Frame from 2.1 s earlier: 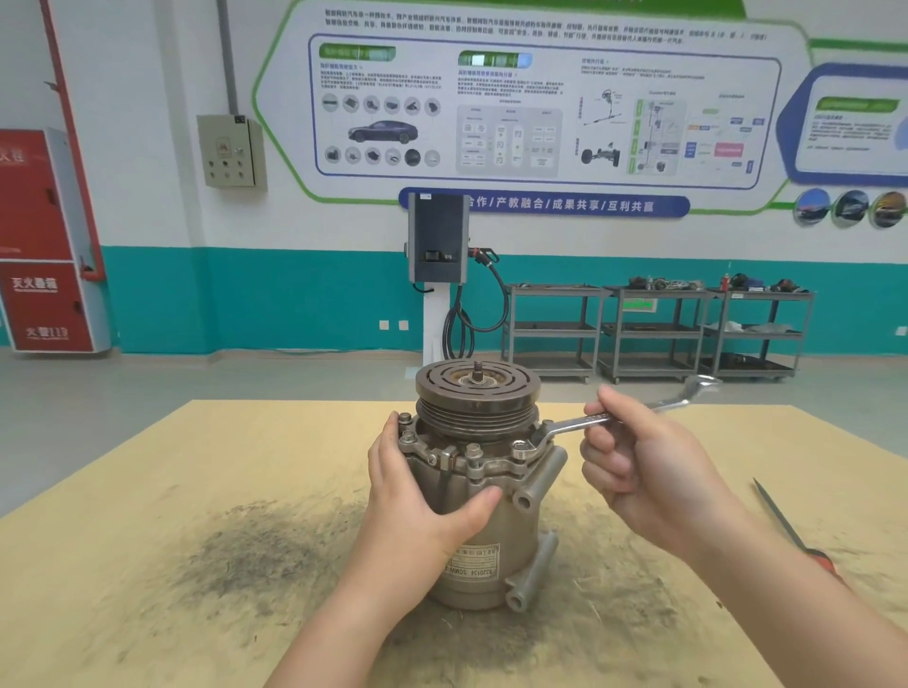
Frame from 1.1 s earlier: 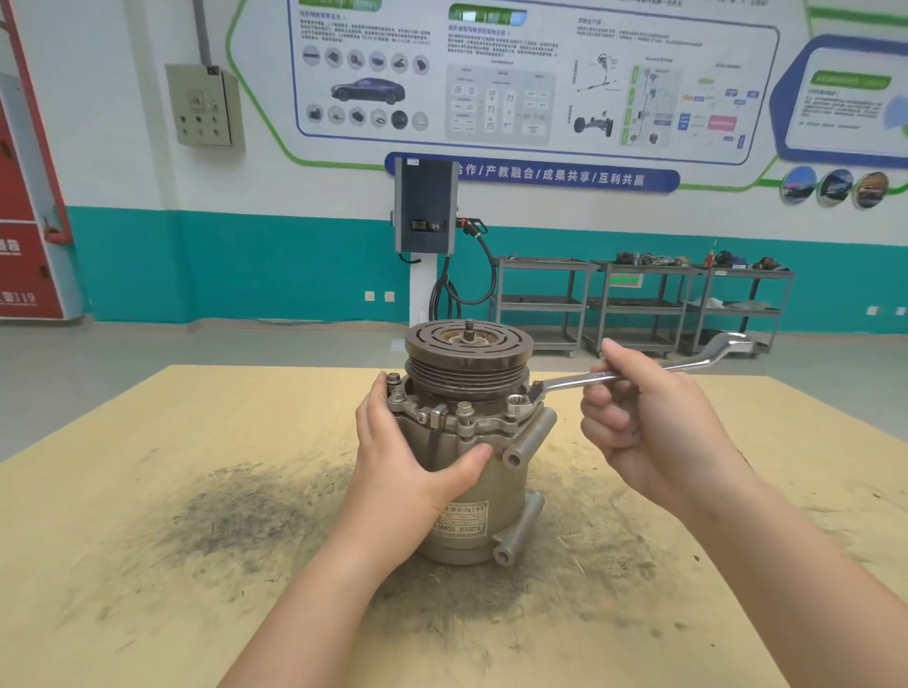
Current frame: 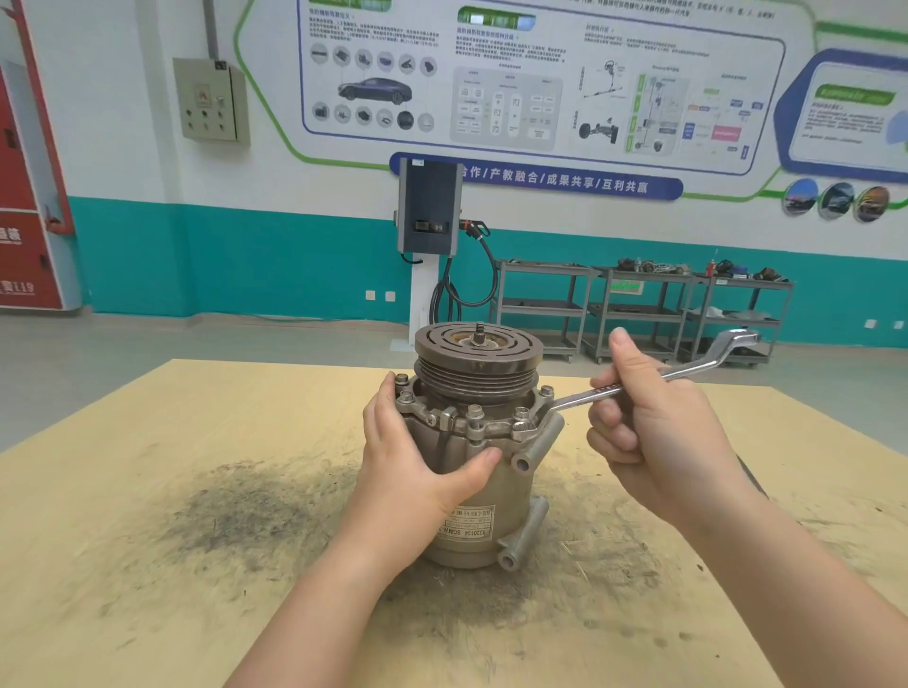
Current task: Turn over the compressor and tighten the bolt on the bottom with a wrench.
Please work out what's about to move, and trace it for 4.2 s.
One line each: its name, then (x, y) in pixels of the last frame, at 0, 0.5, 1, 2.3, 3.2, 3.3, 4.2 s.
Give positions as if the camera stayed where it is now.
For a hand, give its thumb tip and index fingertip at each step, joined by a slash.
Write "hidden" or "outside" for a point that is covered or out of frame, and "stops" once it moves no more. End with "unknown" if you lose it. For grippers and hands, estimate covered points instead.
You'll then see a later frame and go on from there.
silver offset ring wrench: (636, 383) (633, 376) (664, 451) (634, 361) (624, 490) (563, 521) (631, 376)
left hand: (498, 456)/(397, 357) (498, 458)/(396, 356) (499, 456)/(403, 356) (534, 480)/(393, 360) (518, 466)/(403, 356) stops
right hand: (618, 335)/(595, 380) (602, 333)/(603, 368) (561, 395)/(600, 447) (611, 353)/(597, 364) (544, 428)/(571, 442) (508, 458)/(515, 473) (613, 339)/(589, 370)

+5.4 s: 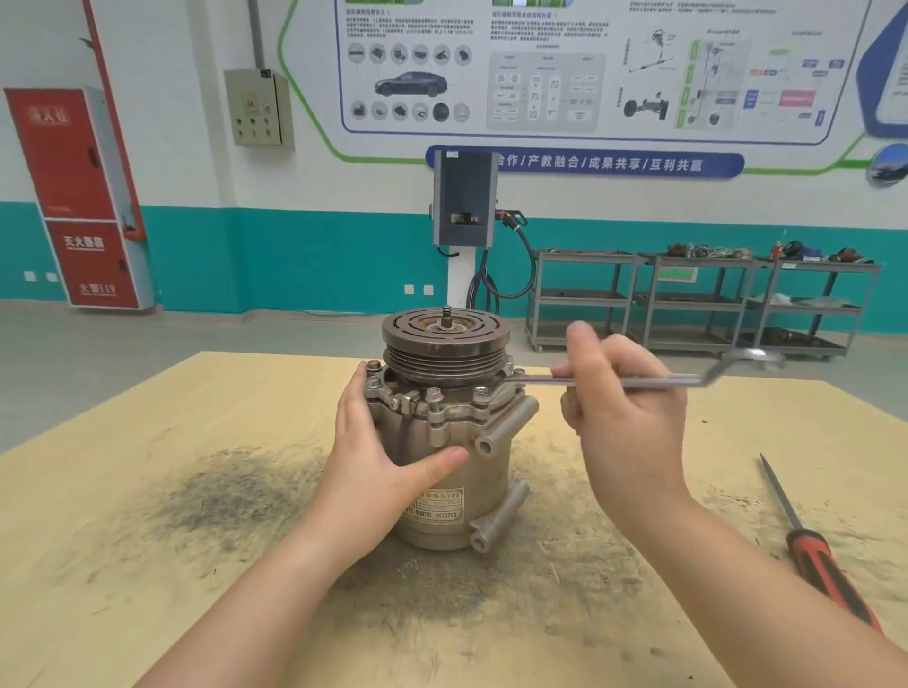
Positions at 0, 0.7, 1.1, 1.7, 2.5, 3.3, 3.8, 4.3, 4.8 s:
silver offset ring wrench: (624, 382) (614, 355) (599, 371) (584, 420) (605, 373) (608, 435) (431, 470) (627, 386) (607, 386)
left hand: (469, 456)/(368, 349) (466, 456)/(368, 350) (464, 456)/(367, 348) (466, 456)/(369, 350) (465, 453)/(365, 349) (464, 452)/(367, 350) (450, 432)/(368, 365) (465, 430)/(370, 352) (450, 452)/(382, 355)
right hand: (573, 319)/(558, 394) (587, 309)/(559, 354) (586, 321)/(561, 361) (490, 378)/(495, 427) (586, 324)/(559, 364) (535, 367)/(553, 442) (415, 387)/(450, 453) (613, 330)/(577, 377) (593, 330)/(556, 383)

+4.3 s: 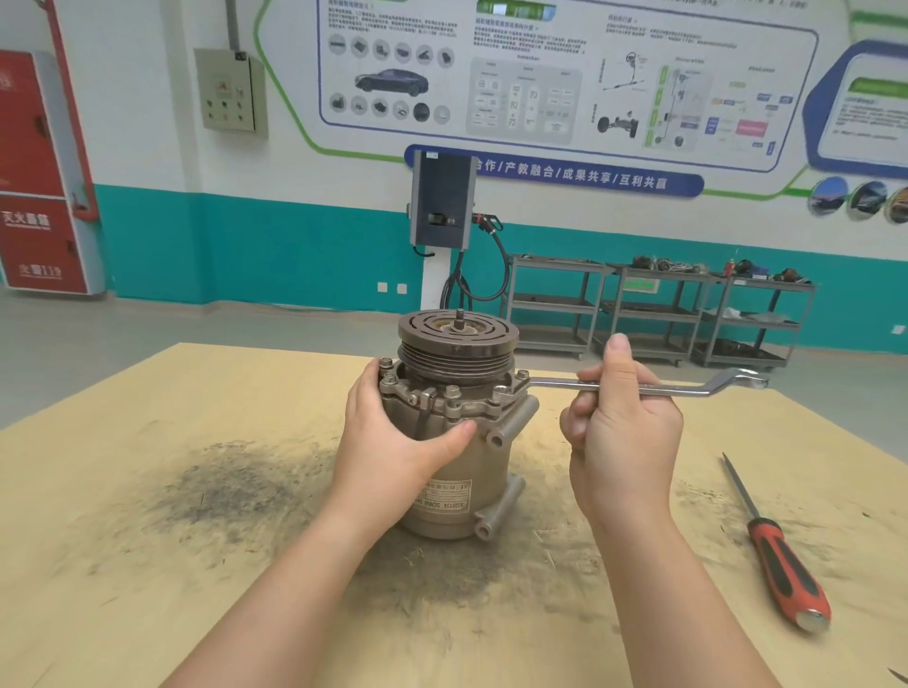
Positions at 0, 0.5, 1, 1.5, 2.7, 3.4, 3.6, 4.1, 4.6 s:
silver offset ring wrench: (629, 387) (613, 387) (465, 488) (631, 393) (423, 527) (628, 397) (643, 426) (640, 432) (679, 422)
left hand: (475, 425)/(380, 350) (470, 444)/(392, 352) (463, 420)/(385, 356) (491, 441)/(387, 352) (443, 437)/(390, 356) (474, 446)/(384, 350) stops
right hand: (616, 337)/(584, 378) (599, 337)/(569, 383) (455, 403)/(477, 454) (622, 348)/(591, 391) (393, 446)/(421, 471) (603, 348)/(565, 392) (602, 379)/(556, 409) (615, 383)/(568, 407) (651, 370)/(584, 396)

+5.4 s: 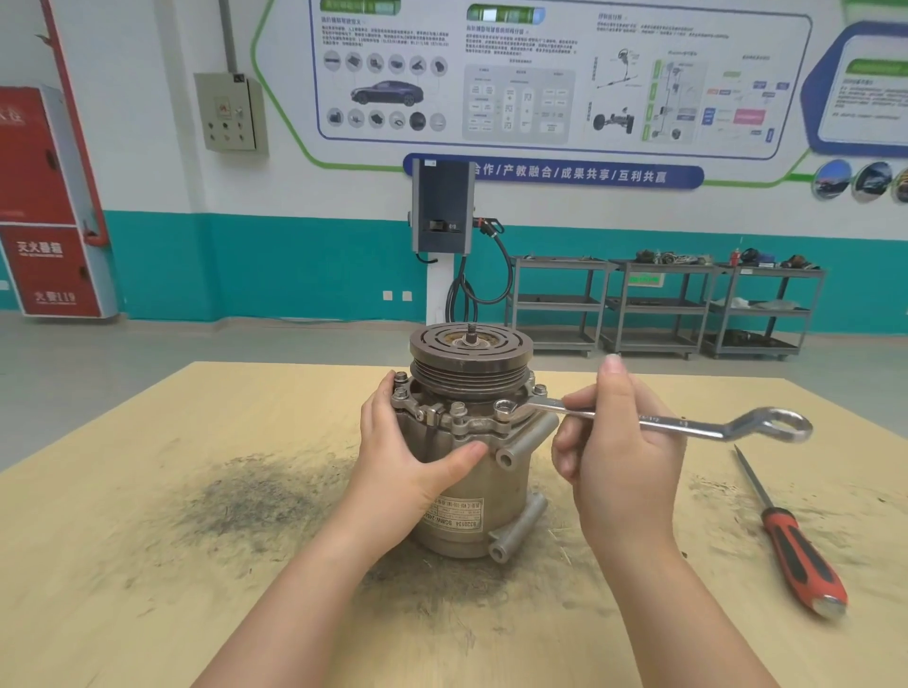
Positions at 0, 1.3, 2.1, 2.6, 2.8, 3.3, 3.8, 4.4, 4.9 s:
silver offset ring wrench: (645, 421) (634, 410) (647, 419) (636, 453) (530, 497) (634, 411) (562, 504) (635, 416) (636, 414)
right hand: (610, 356)/(563, 407) (597, 359)/(577, 398) (590, 359)/(571, 403) (569, 379)/(559, 444) (504, 402)/(506, 466) (587, 366)/(577, 400) (521, 401)/(518, 467) (583, 373)/(575, 399) (579, 372)/(573, 403)

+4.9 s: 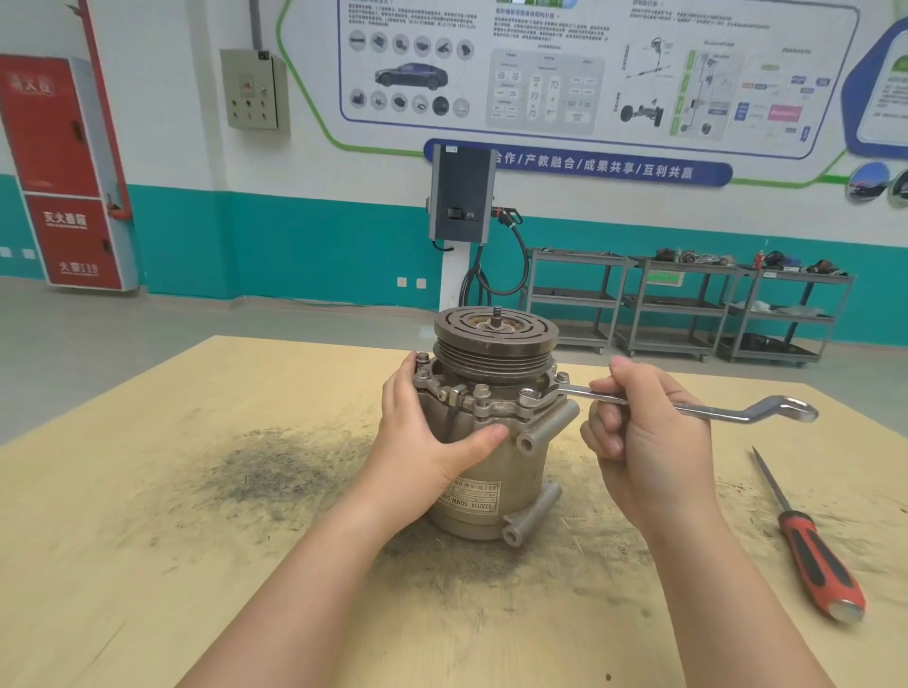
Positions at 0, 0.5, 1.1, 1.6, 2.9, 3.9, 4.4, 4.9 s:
silver offset ring wrench: (663, 406) (608, 477) (658, 404) (659, 469) (681, 426) (676, 456) (646, 387) (577, 474)
right hand: (605, 361)/(600, 391) (564, 382)/(541, 437) (622, 351)/(599, 387) (620, 370)/(569, 409) (627, 352)/(587, 390) (608, 362)/(566, 411) (597, 352)/(591, 378) (549, 384)/(536, 445)

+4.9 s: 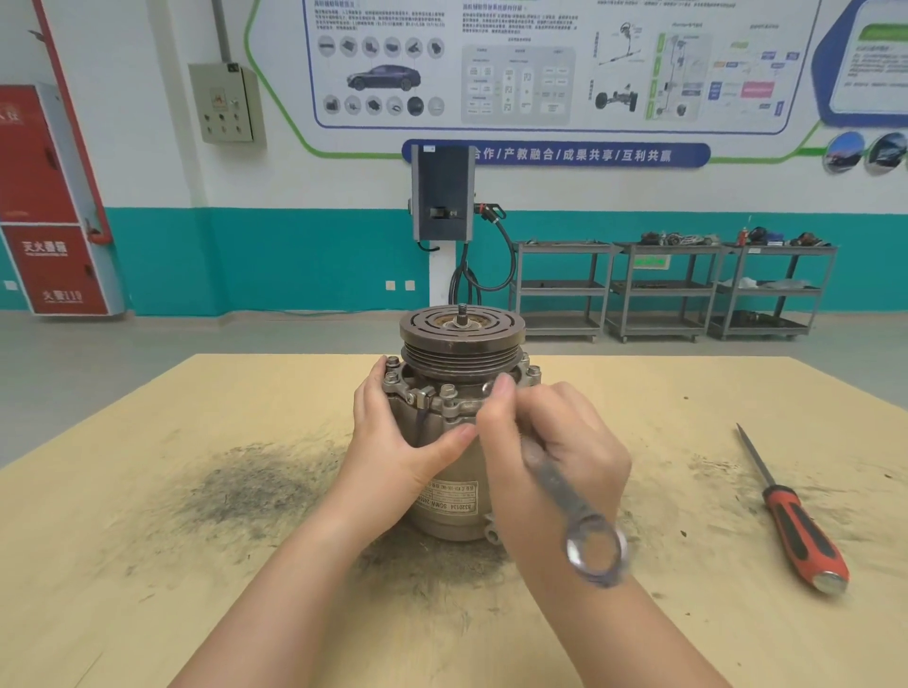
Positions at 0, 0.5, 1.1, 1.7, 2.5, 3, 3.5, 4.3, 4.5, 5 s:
silver offset ring wrench: (542, 468) (620, 378) (522, 475) (622, 377) (611, 374) (619, 440) (392, 471) (570, 343) (574, 340) (618, 381)
left hand: (475, 430)/(388, 347) (475, 430)/(388, 345) (475, 421)/(388, 343) (474, 430)/(387, 345) (478, 427)/(391, 342) (475, 431)/(389, 341) (429, 402)/(395, 351) (468, 435)/(389, 341) stops
right hand: (509, 379)/(501, 441) (577, 344)/(556, 368) (476, 387)/(475, 441) (583, 334)/(557, 372) (562, 335)/(556, 369) (523, 392)/(534, 428) (404, 423)/(425, 435) (541, 305)/(540, 339) (550, 326)/(551, 330) (604, 371)/(596, 385)

